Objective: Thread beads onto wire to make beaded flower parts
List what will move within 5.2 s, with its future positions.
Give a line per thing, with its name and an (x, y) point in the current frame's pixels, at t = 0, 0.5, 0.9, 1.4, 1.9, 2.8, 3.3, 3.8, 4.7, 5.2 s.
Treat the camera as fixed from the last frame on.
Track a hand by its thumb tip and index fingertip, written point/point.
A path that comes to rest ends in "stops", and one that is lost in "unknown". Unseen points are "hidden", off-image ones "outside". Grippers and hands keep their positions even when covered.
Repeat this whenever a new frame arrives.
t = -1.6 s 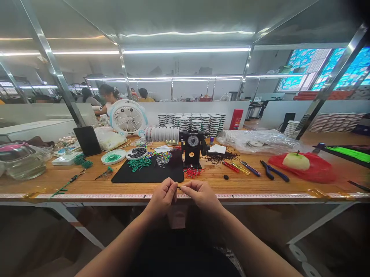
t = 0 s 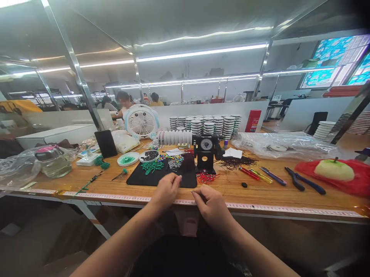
blue-handled pliers: (301, 180) (301, 180) (301, 180) (301, 180) (301, 180) (301, 180) (301, 180) (295, 178) (202, 213) (203, 212)
thin wire with small beads: (193, 192) (195, 191) (199, 185) (197, 186) (198, 186) (196, 192) (194, 192) (191, 193) (197, 195) (192, 193)
left hand: (178, 177)/(179, 182) (172, 162)/(169, 160) (183, 170)/(182, 173) (198, 192)/(198, 183) (197, 192)/(198, 181) (197, 194)/(196, 193) unknown
right hand: (195, 192)/(193, 199) (197, 192)/(195, 196) (202, 187)/(199, 190) (202, 186)/(198, 186) (203, 186)/(199, 187) (198, 195)/(195, 198) (269, 175)/(273, 176) (295, 178)/(305, 185) (210, 219)/(205, 227) (207, 217)/(205, 231)

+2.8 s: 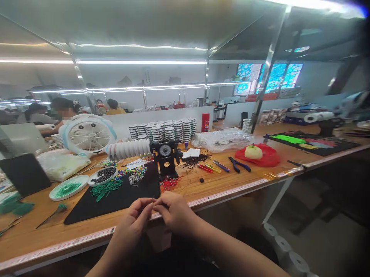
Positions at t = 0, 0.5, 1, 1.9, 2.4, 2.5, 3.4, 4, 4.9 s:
blue-handled pliers: (238, 165) (238, 165) (234, 163) (161, 224) (164, 222) (163, 222) (164, 226) (162, 220) (233, 164)
thin wire with small beads: (154, 203) (151, 205) (148, 206) (154, 206) (147, 207) (146, 207) (139, 213) (141, 216) (152, 194)
right hand: (156, 206)/(154, 210) (215, 167)/(217, 167) (231, 164)/(237, 169) (165, 228)/(160, 241) (164, 227)/(162, 244) (164, 227)/(162, 244) (163, 235)/(158, 246) (163, 227)/(160, 238) (233, 164)/(239, 165)

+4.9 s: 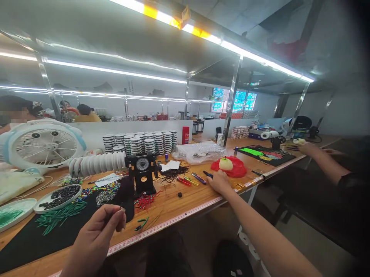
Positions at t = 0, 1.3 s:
thin wire with small beads: (123, 215) (173, 185)
left hand: (122, 212)/(121, 219) (173, 182)/(172, 183)
right hand: (209, 175)/(214, 176) (181, 180)/(180, 195)

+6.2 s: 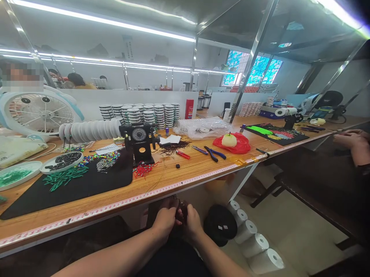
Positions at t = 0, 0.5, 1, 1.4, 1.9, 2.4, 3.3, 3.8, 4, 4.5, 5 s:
yellow thread snips: hidden hidden (210, 199) (198, 151) (196, 154) stops
thin wire with small beads: (179, 205) (178, 205) (185, 207) (182, 205) (139, 195) (110, 205) (138, 170) (110, 190) (120, 194) (110, 204) (119, 194)
small green tube bead: hidden hidden hidden hidden hidden hidden hidden hidden (112, 192) (110, 206) (127, 188)
left hand: (178, 205)/(181, 208) (178, 205)/(181, 205) (187, 202)/(184, 210) (182, 199)/(179, 208) (136, 190)/(135, 197) (99, 200)/(102, 206) (84, 170)/(88, 169) (115, 198)/(118, 200) (105, 198)/(108, 203) (100, 208)/(104, 214) (91, 226)/(98, 231)

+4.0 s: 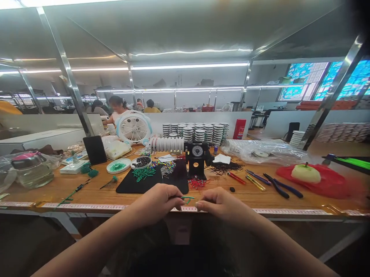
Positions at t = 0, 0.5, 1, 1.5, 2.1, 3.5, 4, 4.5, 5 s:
thin wire with small beads: (193, 202) (185, 207) (190, 201) (193, 198) (188, 207) (203, 199) (186, 204) (189, 191) (186, 200)
small green tube bead: (187, 198) (185, 210) (193, 198) (196, 195) (186, 208) (204, 196) (188, 208) (189, 191) (185, 201)
left hand: (184, 201)/(184, 206) (183, 208)/(183, 214) (177, 220)/(180, 227) (175, 223)/(177, 231) (189, 216)/(186, 216) (195, 219)/(195, 231) (186, 208)/(185, 212) (179, 211)/(182, 211) (182, 213)/(178, 220)
right hand: (196, 200)/(201, 210) (186, 198)/(193, 212) (193, 186)/(201, 199) (196, 183)/(203, 197) (187, 194)/(196, 210) (205, 180)/(216, 196) (186, 191)/(198, 206) (191, 179)/(202, 196) (188, 184)/(201, 201)

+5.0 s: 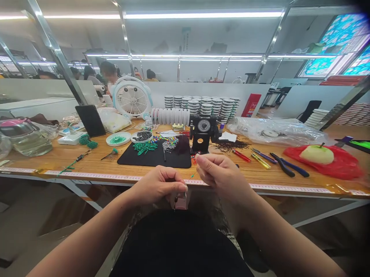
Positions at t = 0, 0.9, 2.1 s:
thin wire with small beads: (193, 175) (195, 166) (214, 158)
right hand: (198, 157)/(210, 176) (201, 154)/(208, 172) (218, 154)/(230, 170)

